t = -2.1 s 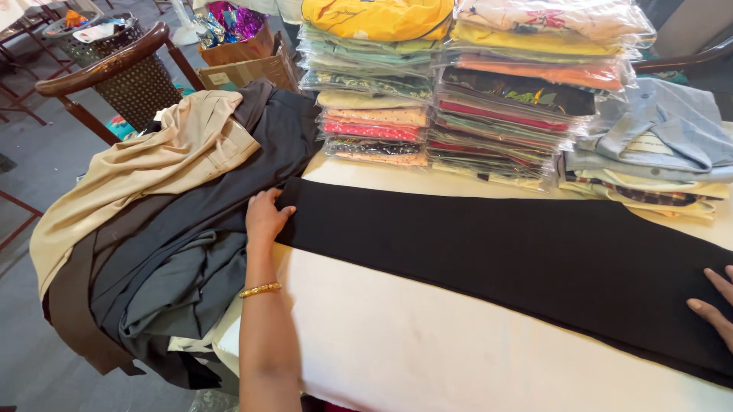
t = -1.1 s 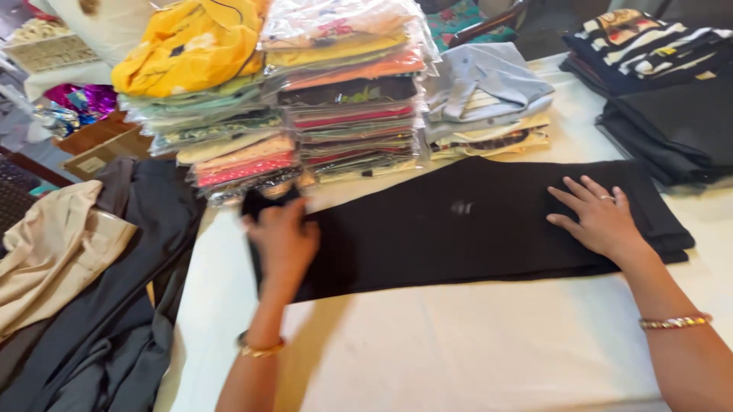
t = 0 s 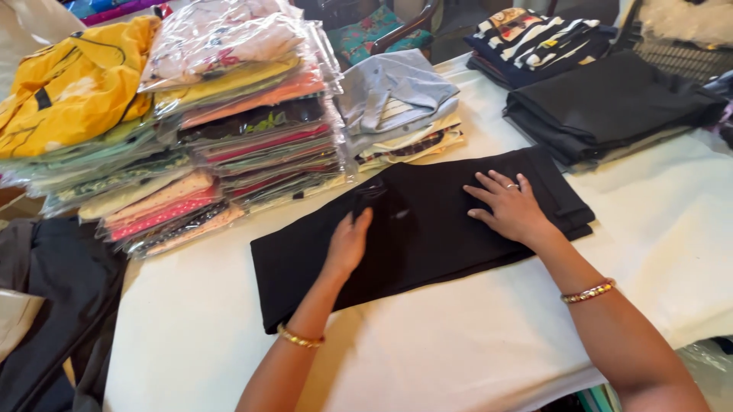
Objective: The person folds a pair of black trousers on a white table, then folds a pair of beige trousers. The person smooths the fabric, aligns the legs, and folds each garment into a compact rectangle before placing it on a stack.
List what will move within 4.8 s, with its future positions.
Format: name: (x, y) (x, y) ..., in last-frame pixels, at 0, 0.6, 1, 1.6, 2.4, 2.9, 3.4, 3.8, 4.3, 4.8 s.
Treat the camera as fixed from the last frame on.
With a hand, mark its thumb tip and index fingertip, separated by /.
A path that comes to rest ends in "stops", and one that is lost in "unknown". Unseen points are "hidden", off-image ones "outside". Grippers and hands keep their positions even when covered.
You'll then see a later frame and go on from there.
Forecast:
black trousers: (418, 231) (421, 226) (418, 224) (409, 227) (372, 239) (369, 239) (371, 242) (433, 226) (464, 221) (456, 207)
left hand: (369, 211)/(370, 207) (488, 257)/(485, 212) (349, 270)/(338, 233) (315, 252)/(292, 221) (283, 251)/(275, 225) (276, 250)/(261, 222) (280, 259)/(282, 239) (377, 198)/(373, 163) (498, 198)/(498, 176) (511, 295)/(514, 241)
right hand: (471, 213)/(468, 187) (483, 195)/(491, 168) (507, 191)/(507, 163) (466, 208)/(469, 174) (444, 209)/(453, 164) (463, 201)/(467, 167) (466, 209)/(448, 194) (502, 191)/(484, 186) (509, 179)/(510, 155) (499, 188)/(514, 169)

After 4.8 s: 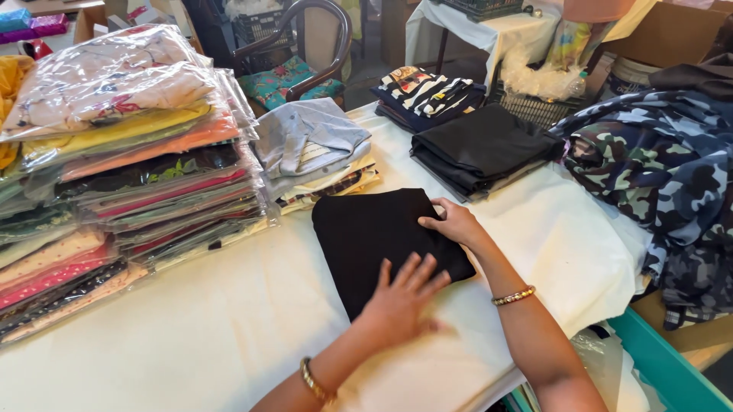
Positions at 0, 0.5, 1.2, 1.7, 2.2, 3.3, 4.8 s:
black trousers: (384, 243) (372, 255) (355, 268) (475, 147) (486, 145) (479, 126) (488, 148)
left hand: (442, 322)/(439, 271) (348, 295)/(349, 266) (343, 279)/(336, 256) (335, 279)/(328, 256) (333, 280)/(326, 256) (333, 285)/(325, 259) (335, 289)/(328, 262)
right hand: (420, 221)/(431, 203) (415, 223)/(435, 209) (425, 225)/(421, 234) (532, 127)/(522, 117) (505, 159)/(505, 158) (517, 93)/(521, 89) (540, 150)/(563, 147)

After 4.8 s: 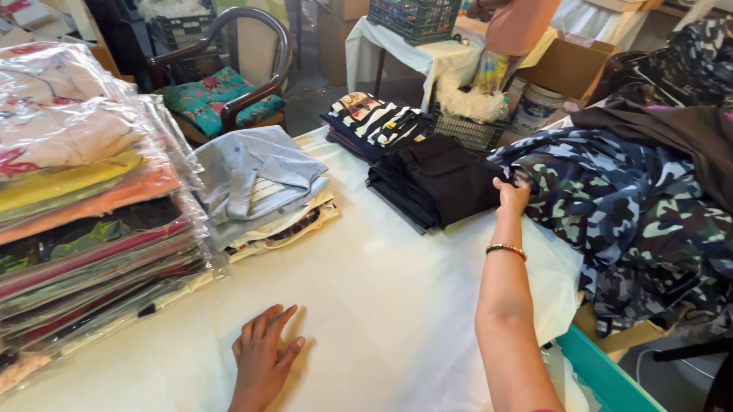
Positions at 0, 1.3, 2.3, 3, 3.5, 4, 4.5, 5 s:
left hand: (302, 340)/(292, 310) (299, 339)/(293, 309) (312, 341)/(311, 302) outside outside unknown
right hand: (496, 177)/(515, 174) (391, 176)/(404, 146) (317, 301)/(310, 268) (307, 315)/(300, 280) (304, 323)/(300, 287) (298, 333)/(293, 296) (316, 326)/(300, 287) (351, 299)/(342, 288)

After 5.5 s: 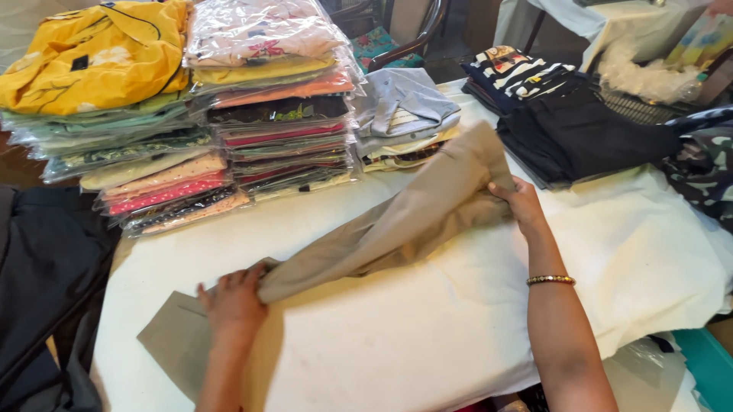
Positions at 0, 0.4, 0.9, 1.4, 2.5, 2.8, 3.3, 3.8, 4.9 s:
beige trousers: (361, 240) (380, 219) (345, 248) (328, 253) (321, 262) (330, 261) stops
left hand: (257, 303)/(260, 268) (198, 295)/(210, 266) (214, 282)/(194, 232) (302, 328)/(306, 279) (416, 238)/(415, 231) (454, 229)/(449, 215) (444, 225)/(449, 222) (446, 193)/(440, 191) (437, 213)/(431, 195)
right hand: (490, 186)/(491, 178) (529, 165)/(529, 156) (488, 180)/(506, 145) (490, 253)/(468, 209) (497, 277)/(472, 255) (489, 276)/(465, 257) (482, 269)/(468, 251) (464, 222)/(475, 214) (443, 234)/(449, 215)

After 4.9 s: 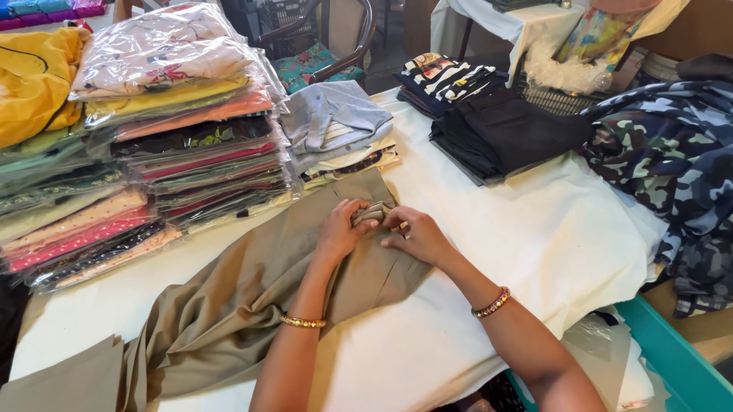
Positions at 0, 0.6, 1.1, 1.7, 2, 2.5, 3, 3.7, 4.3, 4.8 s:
beige trousers: (261, 292) (264, 292) (258, 292) (257, 291) (260, 280) (291, 257) (282, 266) (291, 261) (259, 256) (243, 158)
left hand: (376, 224)/(368, 206) (377, 216)/(374, 212) (381, 220)/(379, 215) (375, 217)/(375, 211) (375, 220)/(379, 209) (229, 305)/(233, 298) (163, 355)/(169, 336) (159, 331)/(156, 330) outside outside
right hand: (383, 244)/(388, 225) (387, 240)/(393, 212) (393, 243)/(397, 229) (392, 228)/(402, 209) (402, 222)/(406, 206) (426, 198)/(429, 189) (421, 204)/(426, 191) (424, 199)/(426, 187) (475, 138)/(485, 116) (462, 105)/(462, 93)

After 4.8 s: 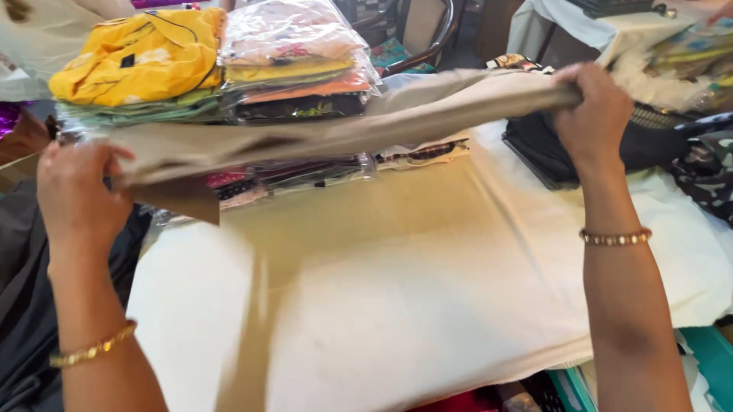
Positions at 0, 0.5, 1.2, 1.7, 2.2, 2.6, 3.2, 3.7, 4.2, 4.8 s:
beige trousers: (349, 128) (348, 241) (339, 244) (339, 242) (342, 251) (316, 262) (329, 257) (327, 259) (328, 261) (335, 254)
left hand: (124, 182)/(126, 179) (162, 316)/(171, 316) (255, 310)/(278, 279) (223, 297)/(234, 286) (235, 301)/(244, 286) (442, 244)/(451, 226) (451, 254)/(449, 239) (450, 255)/(449, 237) (452, 258)/(451, 238) (373, 227)/(359, 200)
right hand: (555, 105)/(558, 93) (539, 271)/(528, 257) (529, 258)/(520, 246) (529, 265)/(522, 257) (522, 267)/(519, 256) (439, 188)/(437, 178) (434, 186)/(437, 173) (422, 199)/(421, 178) (418, 200)/(421, 177) (451, 198)/(458, 177)

